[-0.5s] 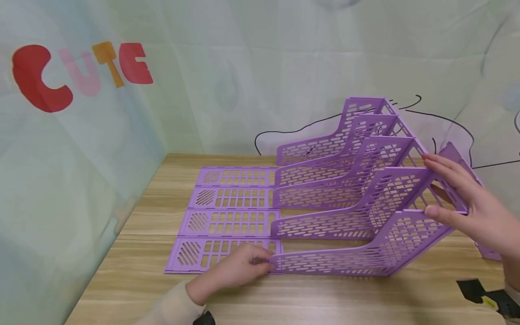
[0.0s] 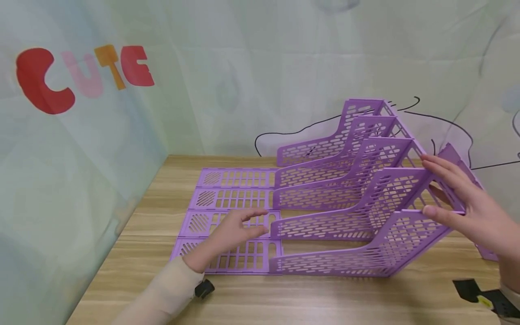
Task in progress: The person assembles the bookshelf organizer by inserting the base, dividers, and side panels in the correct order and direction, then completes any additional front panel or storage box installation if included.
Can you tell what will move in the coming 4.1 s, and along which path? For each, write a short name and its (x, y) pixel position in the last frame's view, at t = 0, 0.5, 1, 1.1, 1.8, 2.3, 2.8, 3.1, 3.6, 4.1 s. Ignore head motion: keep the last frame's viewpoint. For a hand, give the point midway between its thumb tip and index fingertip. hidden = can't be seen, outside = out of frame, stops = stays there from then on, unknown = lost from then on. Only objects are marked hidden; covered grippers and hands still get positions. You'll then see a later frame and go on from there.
left hand: (259, 220) (268, 223) (267, 230) (267, 230) (262, 214) (267, 191) (269, 197) (268, 198) (268, 199) (263, 171)

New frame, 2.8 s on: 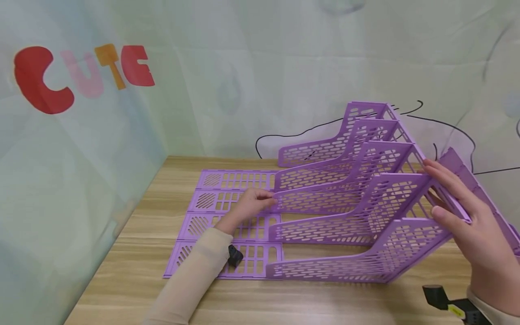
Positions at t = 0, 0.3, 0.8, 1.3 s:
left hand: (268, 200) (267, 200) (267, 202) (262, 174)

